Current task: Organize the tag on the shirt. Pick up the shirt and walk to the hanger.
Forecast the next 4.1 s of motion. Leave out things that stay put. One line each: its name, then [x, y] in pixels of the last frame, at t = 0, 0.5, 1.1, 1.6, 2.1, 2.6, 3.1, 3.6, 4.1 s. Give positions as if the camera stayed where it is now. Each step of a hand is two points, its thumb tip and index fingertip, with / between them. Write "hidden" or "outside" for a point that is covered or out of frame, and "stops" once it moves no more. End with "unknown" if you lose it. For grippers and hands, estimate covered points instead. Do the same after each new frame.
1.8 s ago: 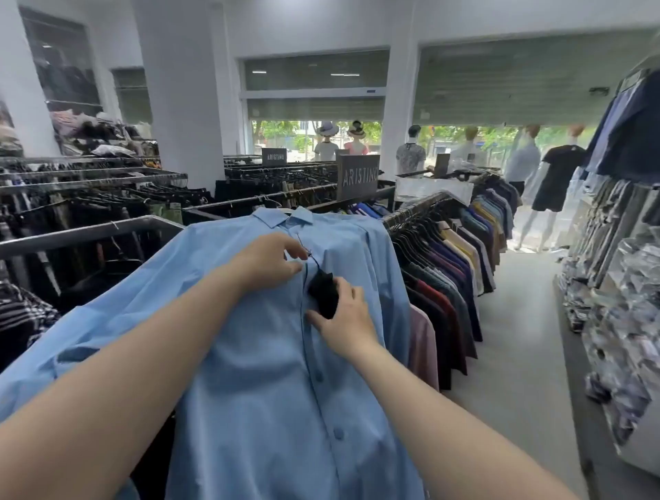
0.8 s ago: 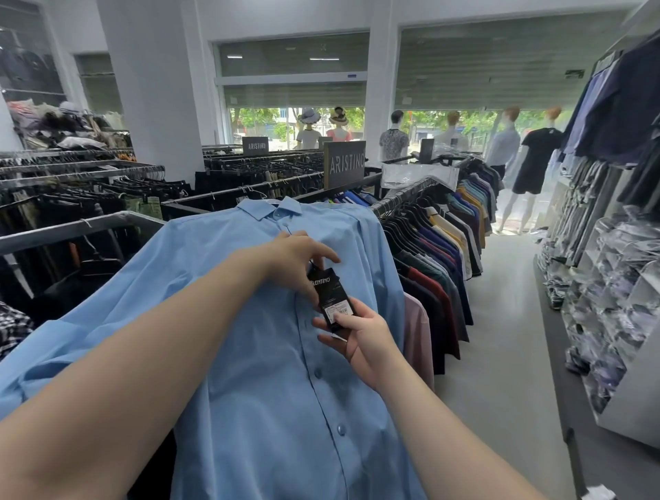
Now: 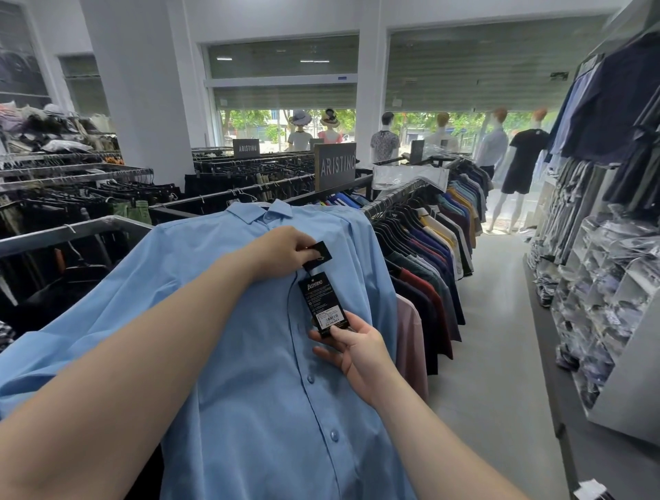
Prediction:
light blue dress shirt on a black hanger: [276, 359] [276, 359] [276, 359] [276, 359] [272, 331] [273, 327] [272, 310] [279, 286] [342, 250]
black hang tags: [323, 302] [322, 303] [318, 303] [314, 303] [317, 311] [320, 316] [318, 317] [315, 310] [371, 283]
left hand: [315, 253]/[314, 263] [321, 256]/[316, 267] [291, 259]/[320, 261] [252, 227]/[268, 225] [210, 222]/[202, 217] [195, 221]/[199, 224] [193, 192]/[191, 194] [204, 153]/[206, 152] [266, 82]/[265, 72]
right hand: [329, 331]/[323, 313] [329, 334]/[322, 315] [330, 332]/[323, 328] [353, 277]/[342, 286] [333, 202]/[333, 203] [336, 213]/[343, 210] [341, 205]/[350, 199] [362, 168]/[369, 175] [472, 107]/[476, 112]

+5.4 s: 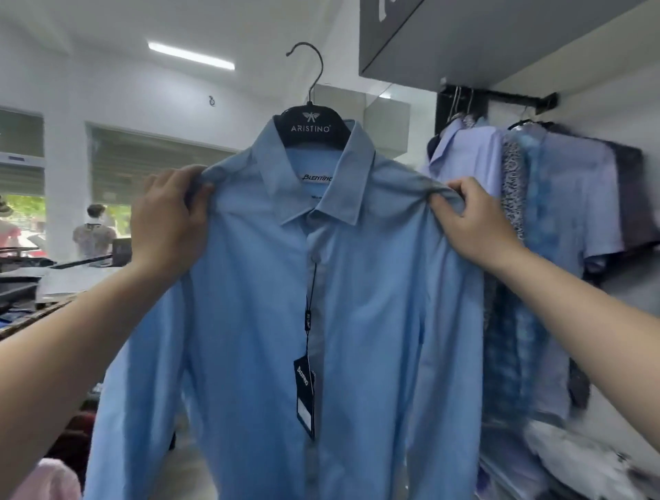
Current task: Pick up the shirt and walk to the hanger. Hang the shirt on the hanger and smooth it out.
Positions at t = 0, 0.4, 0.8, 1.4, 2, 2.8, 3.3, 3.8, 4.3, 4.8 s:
light blue dress shirt on a black hanger: [307, 361] [433, 400] outside hidden hidden hidden hidden hidden hidden hidden
black hang tags: [305, 397] [425, 453] outside hidden hidden hidden hidden hidden hidden hidden
left hand: [204, 186]/[203, 171] [316, 171]/[316, 158] [492, 98]/[485, 89] unknown
right hand: [432, 194]/[439, 193] outside unknown

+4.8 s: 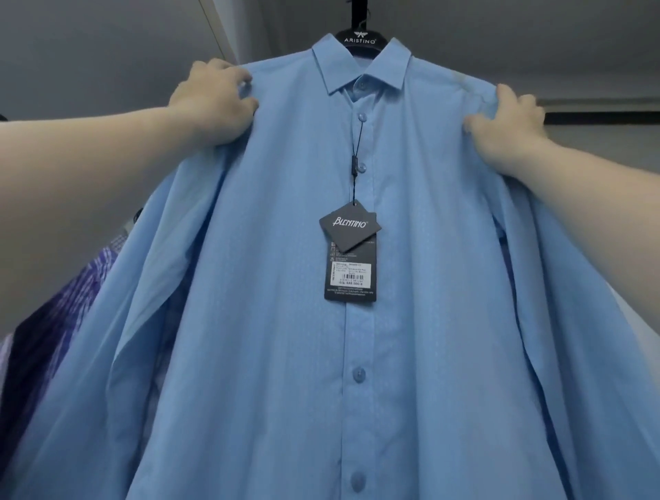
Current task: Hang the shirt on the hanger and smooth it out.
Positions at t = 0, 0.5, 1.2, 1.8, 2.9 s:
light blue dress shirt on a black hanger: [349, 294] [354, 321] stops
black hang tags: [351, 254] [363, 251] stops
left hand: [253, 95]/[247, 76] [254, 179]/[260, 164] [249, 326]/[266, 315] [349, 285]/[342, 303] [342, 301]/[343, 312]
right hand: [471, 119]/[496, 97] [443, 175]/[463, 152] [397, 297]/[398, 323] [379, 285]/[381, 306] [392, 296]/[381, 312]

